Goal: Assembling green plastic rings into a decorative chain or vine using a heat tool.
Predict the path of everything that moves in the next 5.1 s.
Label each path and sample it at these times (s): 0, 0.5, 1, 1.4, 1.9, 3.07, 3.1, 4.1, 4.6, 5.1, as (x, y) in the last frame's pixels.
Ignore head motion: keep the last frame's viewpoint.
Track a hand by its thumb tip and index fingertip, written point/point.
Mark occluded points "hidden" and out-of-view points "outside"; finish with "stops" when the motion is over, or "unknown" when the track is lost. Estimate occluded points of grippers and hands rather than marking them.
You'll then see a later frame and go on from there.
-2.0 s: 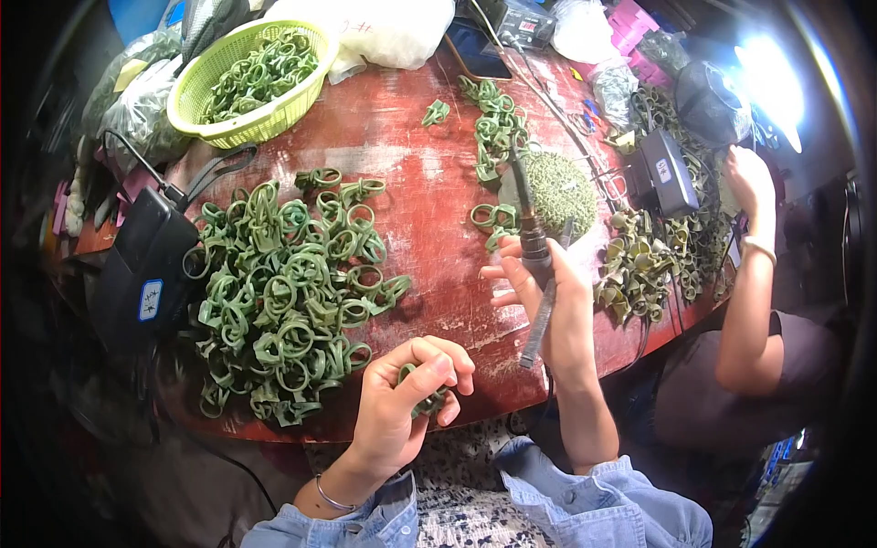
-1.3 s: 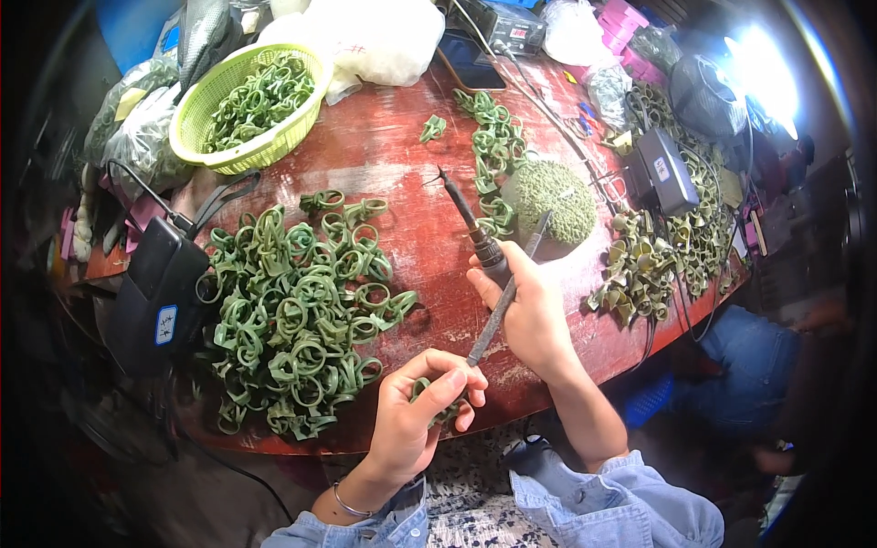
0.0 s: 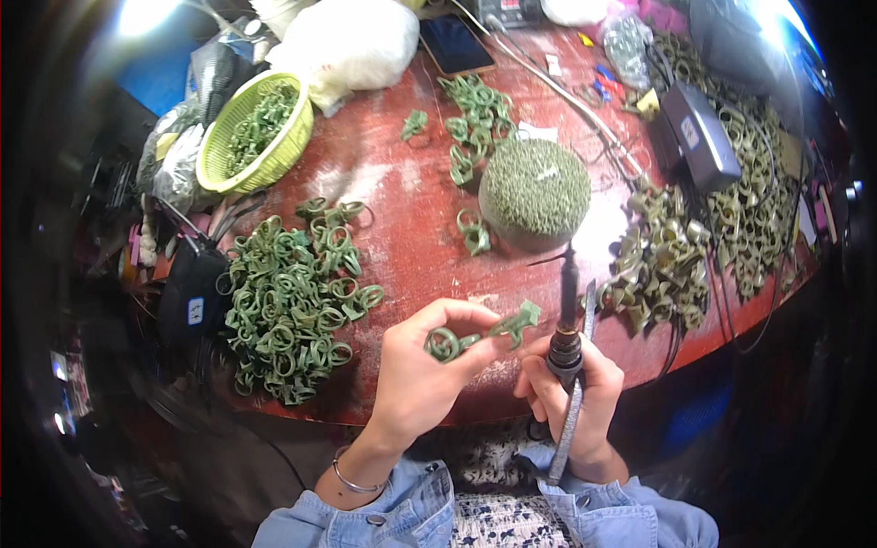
black soldering iron: (566, 333) (562, 405) (522, 411) (523, 398) (524, 416) (516, 418) (516, 418) (553, 417) stops
flat metal scraper blade: (575, 390) (545, 434) (506, 445) (531, 436) (546, 439) (541, 441) (541, 441) (553, 443) (553, 445) (539, 439)
handful of green plastic rings: (445, 344) (421, 401) (381, 399) (378, 384) (383, 379) (380, 383) (380, 383) (391, 387) (392, 387) (404, 397)
green plastic ring: (515, 323) (473, 379) (446, 390) (419, 368) (423, 359) (420, 361) (420, 361) (447, 365) (448, 362) (459, 372)
left hand: (500, 345)/(489, 320) (483, 418)/(467, 397) (428, 421)/(425, 373) (420, 385)/(429, 344) (428, 374)/(432, 342) (421, 375)/(429, 342) (420, 374)/(428, 342) (445, 386)/(425, 345) (446, 382)/(425, 344) (447, 389)/(437, 349)
right hand: (520, 365)/(529, 356) (476, 407)/(501, 380) (441, 419)/(466, 393) (473, 425)/(505, 389) (489, 433)/(521, 410) (482, 437)/(517, 414) (482, 437)/(517, 414) (515, 427)/(537, 411) (517, 428)/(537, 411) (490, 411)/(516, 362)

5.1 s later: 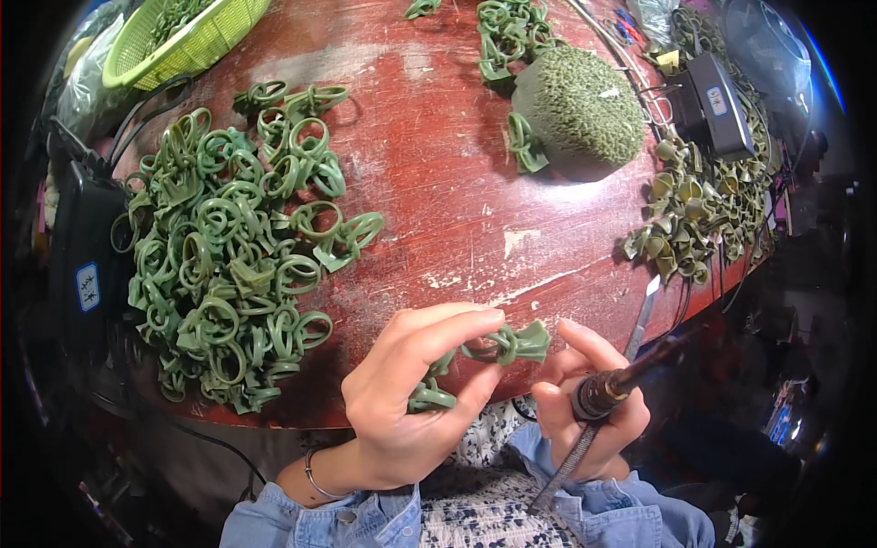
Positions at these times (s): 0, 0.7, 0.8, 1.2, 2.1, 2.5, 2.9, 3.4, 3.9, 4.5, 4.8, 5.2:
black soldering iron: (615, 386) (602, 370) (612, 354) (527, 93) (621, 395) (674, 372) (571, 369) (566, 370) (565, 371) (566, 371) (582, 371) (597, 365)
flat metal scraper blade: (603, 411) (587, 406) (594, 398) (565, 190) (617, 419) (639, 403) (605, 402) (603, 402) (601, 403) (598, 404) (601, 404) (606, 401)
handful of green plastic rings: (432, 388) (432, 411) (421, 395) (401, 383) (429, 376) (435, 365) stops
green plastic ring: (513, 342) (520, 381) (504, 370) hidden hidden hidden hidden hidden hidden hidden hidden hidden
green plastic ring: (523, 144) (523, 144) (523, 144) (515, 201) (485, 341) (486, 332) (482, 318) (487, 317) (486, 317) (483, 317) (483, 316) (504, 332)
left hand: (485, 366)/(486, 313) (522, 415)/(510, 350) (514, 402)/(491, 335) (401, 375)/(435, 338) (511, 398)/(511, 318) (507, 371)/(495, 299) (494, 354)/(480, 281) (497, 352)/(480, 280) (500, 352)/(481, 279) (502, 348)/(479, 277) (503, 351)/(477, 280) (497, 359)/(471, 305)
right hand: (528, 383)/(564, 320) (526, 379)/(527, 340) (539, 359)/(539, 319) (503, 147)/(512, 136) (518, 403)/(538, 370) (576, 388)/(589, 343) (541, 398)/(563, 364) (534, 395)/(562, 365) (532, 394)/(562, 365) (535, 395)/(564, 366) (546, 397)/(566, 368) (562, 391)/(571, 367)

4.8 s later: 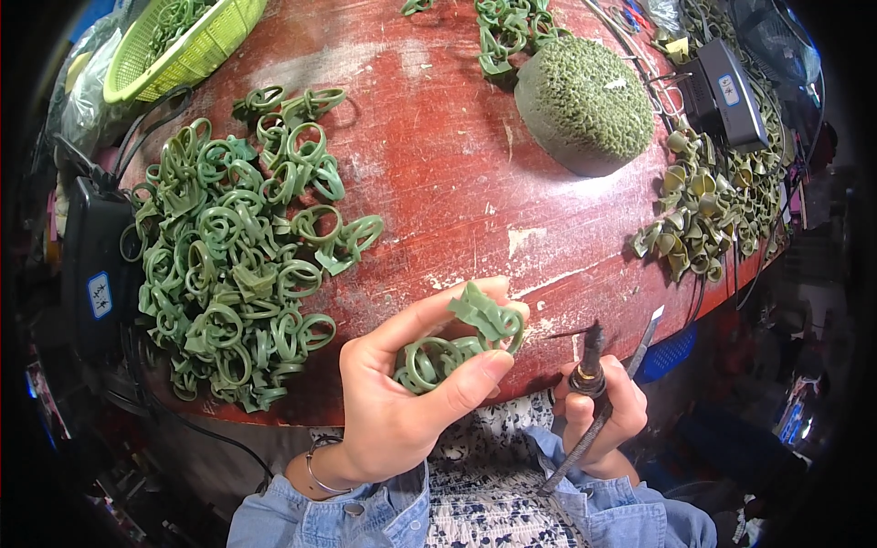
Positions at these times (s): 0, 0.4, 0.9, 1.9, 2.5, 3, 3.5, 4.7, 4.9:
black soldering iron: (589, 371) (605, 365) (602, 370) (575, 373) (569, 369) stops
handful of green plastic rings: (432, 363) (430, 366) (421, 371) (418, 354) (415, 352) (413, 351) hidden hidden (410, 351)
green plastic ring: (486, 316) (505, 333) (489, 316) (482, 321) (473, 322) (470, 321) hidden hidden (468, 320)
left hand: (501, 355)/(479, 280) (499, 361)/(471, 307) (494, 367)/(461, 311) (469, 352)/(474, 328) (474, 354)/(455, 350) (466, 350)/(449, 350) unknown
right hand: (551, 397)/(573, 367) (568, 392)/(579, 367) (568, 398)/(579, 368) (535, 399)/(563, 367) (530, 397)/(561, 368) stops

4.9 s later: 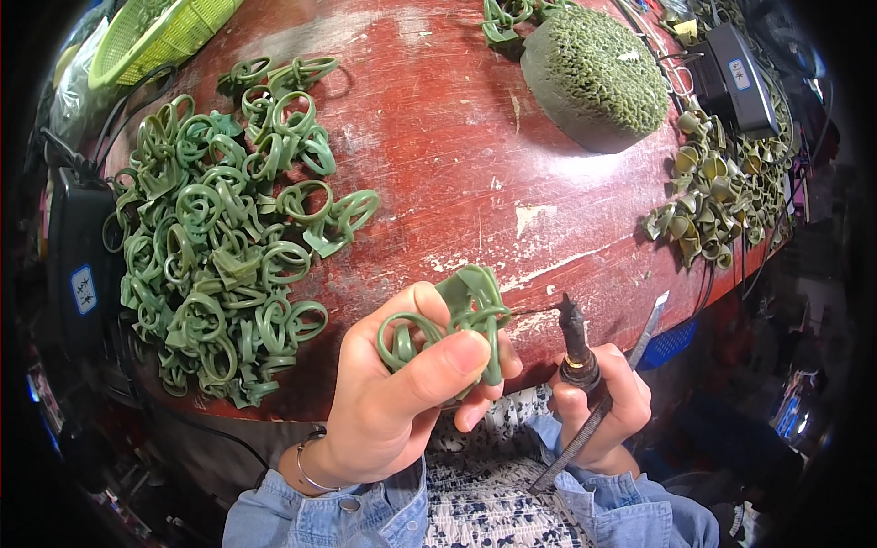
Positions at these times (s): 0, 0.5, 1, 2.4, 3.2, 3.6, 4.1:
black soldering iron: (577, 356) (574, 355) (581, 356) (628, 350) (635, 334) (616, 325) (664, 297)
flat metal scraper blade: (610, 397) (609, 396) (610, 396) (623, 409) (601, 401) (588, 400) (624, 341)
handful of green plastic rings: (410, 342) (406, 340) (402, 338) (425, 421) (428, 440) (418, 433) (416, 416)
green plastic ring: (474, 307) (474, 306) (469, 302) (509, 361) (521, 385) (504, 385) (509, 404)
left hand: (463, 340)/(465, 330) (455, 338)/(469, 326) (447, 330)/(466, 324) (483, 376)/(475, 321) (517, 430)/(493, 394) (511, 427)/(488, 395) (520, 438)/(472, 356)
right hand: (534, 388)/(570, 356) (533, 388)/(569, 355) (536, 387)/(568, 357) (585, 388)/(578, 353) (527, 390)/(517, 344) (515, 386)/(496, 353) (591, 336)/(575, 275)

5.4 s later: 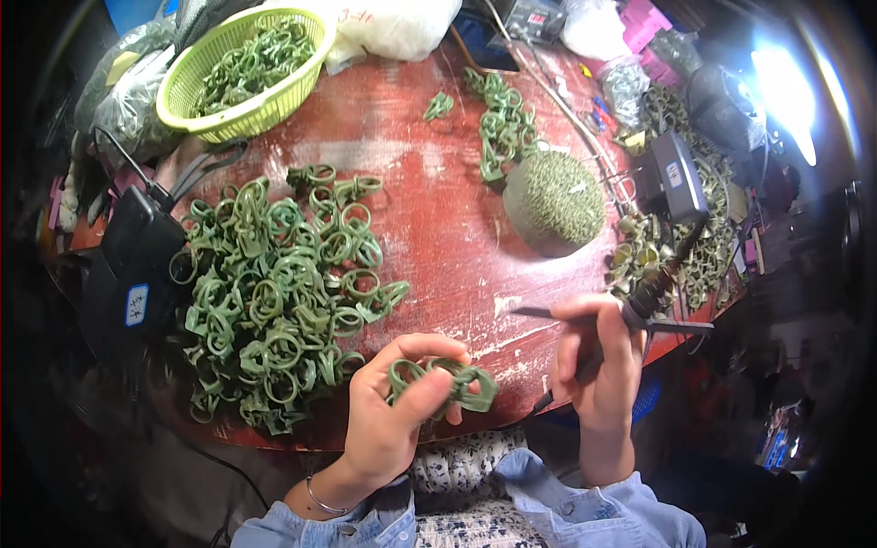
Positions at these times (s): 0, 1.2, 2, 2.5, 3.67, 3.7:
black soldering iron: (648, 295) (596, 314) (612, 379) (640, 387) (604, 375) (604, 374)
flat metal scraper blade: (614, 319) (589, 355) (600, 401) (623, 401) (591, 394) (591, 393)
handful of green plastic rings: (441, 385) (456, 376) (472, 404) (467, 415) (453, 423) (454, 422)
green plastic ring: (493, 163) (495, 320) (523, 363) (511, 381) stops
left hand: (445, 377)/(455, 347) (494, 368)/(489, 325) (516, 398)/(512, 356) (511, 405)/(515, 367) (493, 410)/(491, 364) (492, 409)/(492, 363)
right hand: (611, 308)/(560, 308) (523, 344)/(521, 322) (546, 392)/(545, 374) (595, 396)/(586, 372) (554, 392)/(555, 393) (553, 394)/(555, 395)

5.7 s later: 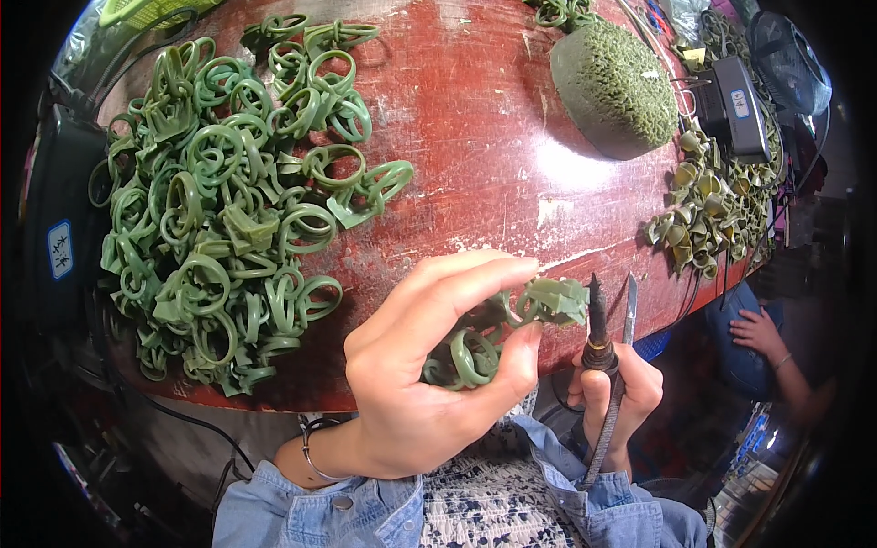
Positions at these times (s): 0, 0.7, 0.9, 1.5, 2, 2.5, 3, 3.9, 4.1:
black soldering iron: (598, 342) (600, 345) (597, 345) (597, 347) (631, 326) (683, 364) (653, 348) outside outside
flat metal scraper blade: (618, 386) (619, 387) (618, 386) (617, 389) (629, 384) (650, 390) (626, 377) (627, 62) (570, 40)
handful of green plastic rings: (463, 356) (462, 353) (462, 352) (459, 353) (467, 359) (493, 411) (478, 392) (446, 361) (414, 350)
green plastic ring: (550, 301) (549, 301) (549, 301) (547, 301) (550, 308) (565, 346) (555, 358) hidden hidden
left hand: (507, 333)/(512, 271) (506, 332)/(511, 265) (506, 333)/(515, 265) (503, 333)/(513, 265) (505, 334)/(519, 272) (521, 363)/(540, 307) (545, 396)/(558, 354) (407, 293)/(458, 319) (375, 295)/(446, 256)
right hand: (566, 373)/(584, 355) (569, 376)/(584, 356) (563, 378)/(584, 355) (560, 378)/(582, 354) (596, 357)/(592, 344) (551, 387)/(595, 318) (563, 368)/(567, 314) (571, 5)/(560, 17) (542, 14)/(543, 33)

